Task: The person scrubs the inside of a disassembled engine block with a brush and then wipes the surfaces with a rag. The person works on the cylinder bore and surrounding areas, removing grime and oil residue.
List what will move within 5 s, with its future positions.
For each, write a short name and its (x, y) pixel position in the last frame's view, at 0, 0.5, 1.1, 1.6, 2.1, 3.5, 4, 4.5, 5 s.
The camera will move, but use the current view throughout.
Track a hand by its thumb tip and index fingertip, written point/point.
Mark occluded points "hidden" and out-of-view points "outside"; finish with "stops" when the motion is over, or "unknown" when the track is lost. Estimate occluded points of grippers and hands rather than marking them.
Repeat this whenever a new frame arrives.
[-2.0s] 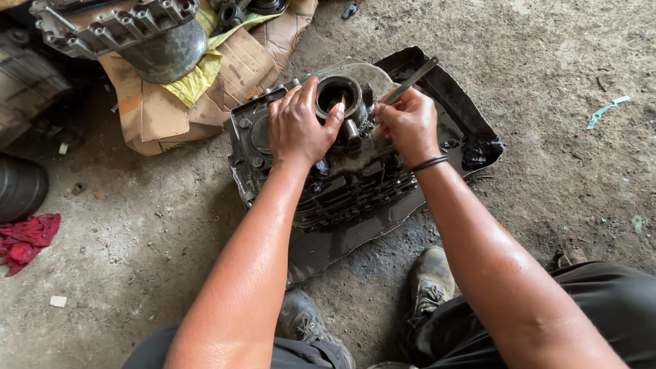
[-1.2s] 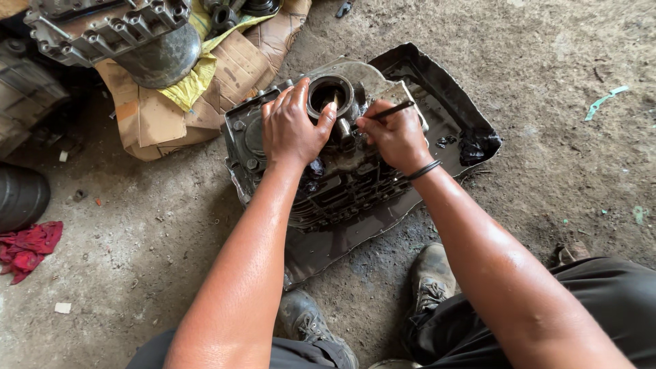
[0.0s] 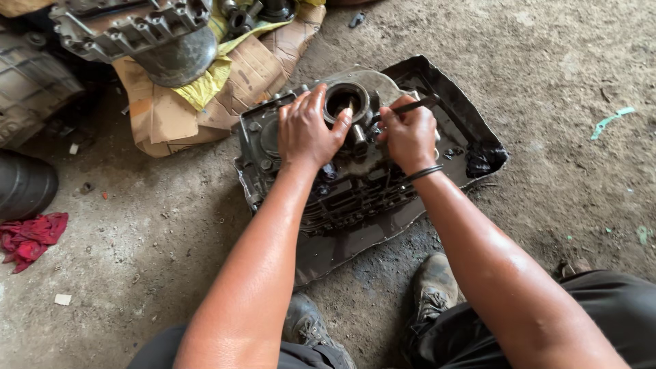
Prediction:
thin black metal scraper blade: (406, 108) (400, 98) (404, 96) (419, 93) (412, 100) (416, 101) (417, 103) (422, 101) (411, 104)
right hand: (382, 109)/(385, 117) (379, 104)/(385, 106) (380, 104)/(385, 115) (392, 99)/(389, 102) (393, 104)/(388, 103) (403, 102)/(396, 105) (405, 103)/(396, 102) (405, 101)/(396, 102) (388, 102)/(389, 104)

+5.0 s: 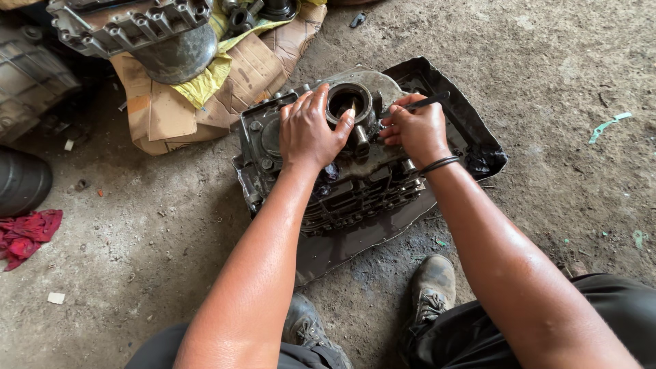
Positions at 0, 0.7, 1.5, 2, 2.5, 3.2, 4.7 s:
thin black metal scraper blade: (414, 106) (413, 102) (414, 104) (411, 104) (403, 106) (402, 112) (415, 94)
right hand: (391, 103)/(392, 104) (386, 113)/(387, 117) (393, 106)/(391, 108) (384, 117)/(383, 123) (389, 106)/(390, 114) (374, 128)/(378, 134) (390, 100)/(388, 107)

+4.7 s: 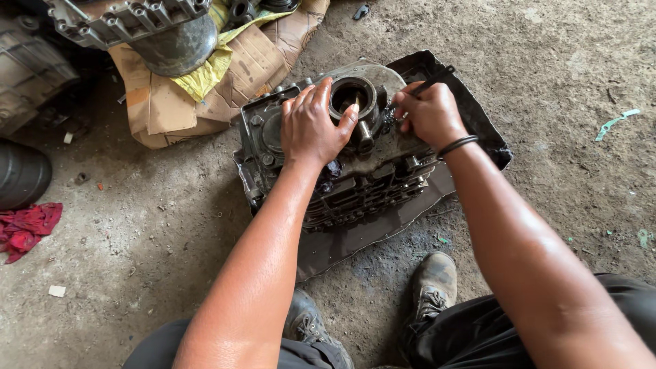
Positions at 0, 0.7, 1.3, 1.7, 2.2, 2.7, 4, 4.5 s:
thin black metal scraper blade: (421, 88) (418, 92) (415, 104) (411, 100) (407, 88) (430, 95) (398, 112) (395, 106)
right hand: (395, 94)/(393, 101) (401, 98)/(399, 102) (403, 107)/(402, 109) (402, 98)/(405, 100) (397, 94)/(398, 91) (423, 95)/(410, 92) (420, 120)/(398, 109) (409, 125)/(395, 107)

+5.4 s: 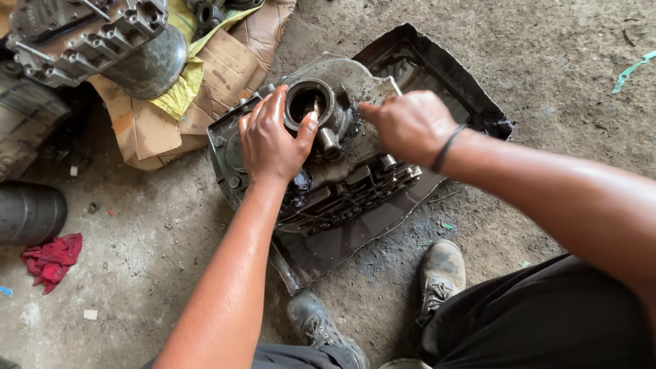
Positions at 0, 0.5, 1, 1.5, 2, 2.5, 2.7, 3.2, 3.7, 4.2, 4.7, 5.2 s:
thin black metal scraper blade: (361, 109) (356, 108) (361, 109) (358, 110) (360, 126) (354, 113) (362, 119) (357, 114) (358, 116) (355, 118) (356, 121) (355, 98)
right hand: (390, 109)/(364, 102) (382, 119)/(356, 107) (382, 115)/(359, 105) (389, 117)/(365, 108) (372, 129)/(357, 121) (374, 124)/(363, 112) (377, 119)/(364, 118) (375, 120)/(360, 110) (383, 130)/(364, 114) (383, 129)/(360, 116) (385, 113)/(371, 107) (368, 91)/(372, 97)

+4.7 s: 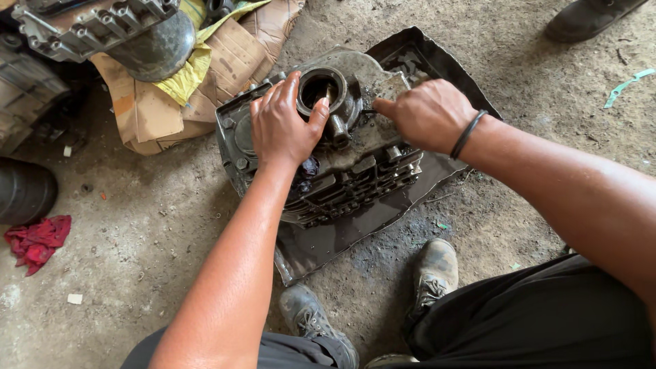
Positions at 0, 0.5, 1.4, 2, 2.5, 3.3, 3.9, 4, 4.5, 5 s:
thin black metal scraper blade: (369, 111) (369, 89) hidden hidden hidden hidden hidden hidden hidden (350, 111)
right hand: (399, 104)/(384, 99) (383, 82)/(386, 89) (382, 101)/(393, 111) (388, 83)/(383, 83) (375, 86)/(387, 89) (372, 89)/(387, 104) (374, 88)/(388, 103) (370, 85)/(385, 101) (379, 82)/(392, 101) (359, 102)/(372, 109)

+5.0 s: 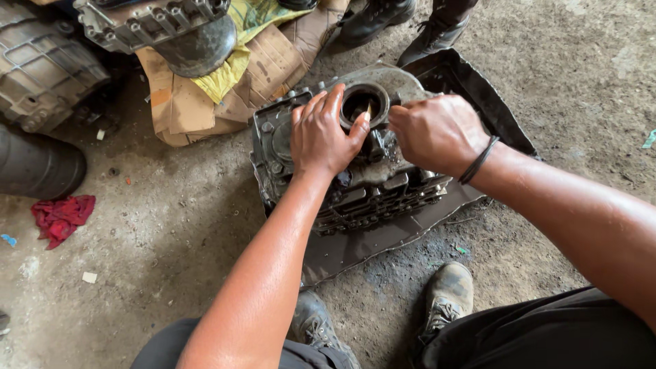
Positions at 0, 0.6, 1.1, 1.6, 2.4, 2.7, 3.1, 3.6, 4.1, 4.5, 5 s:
thin black metal scraper blade: (383, 126) hidden hidden (383, 130) hidden hidden hidden (408, 101) hidden hidden hidden
right hand: (394, 118)/(405, 127) (402, 116)/(414, 128) (398, 112)/(414, 128) (392, 127)/(406, 134) (397, 132)/(410, 139) (414, 121)/(425, 132) (407, 114)/(415, 120) (417, 95)/(426, 103) (410, 106)/(415, 112) (407, 103)/(419, 111) (411, 101)/(419, 112)

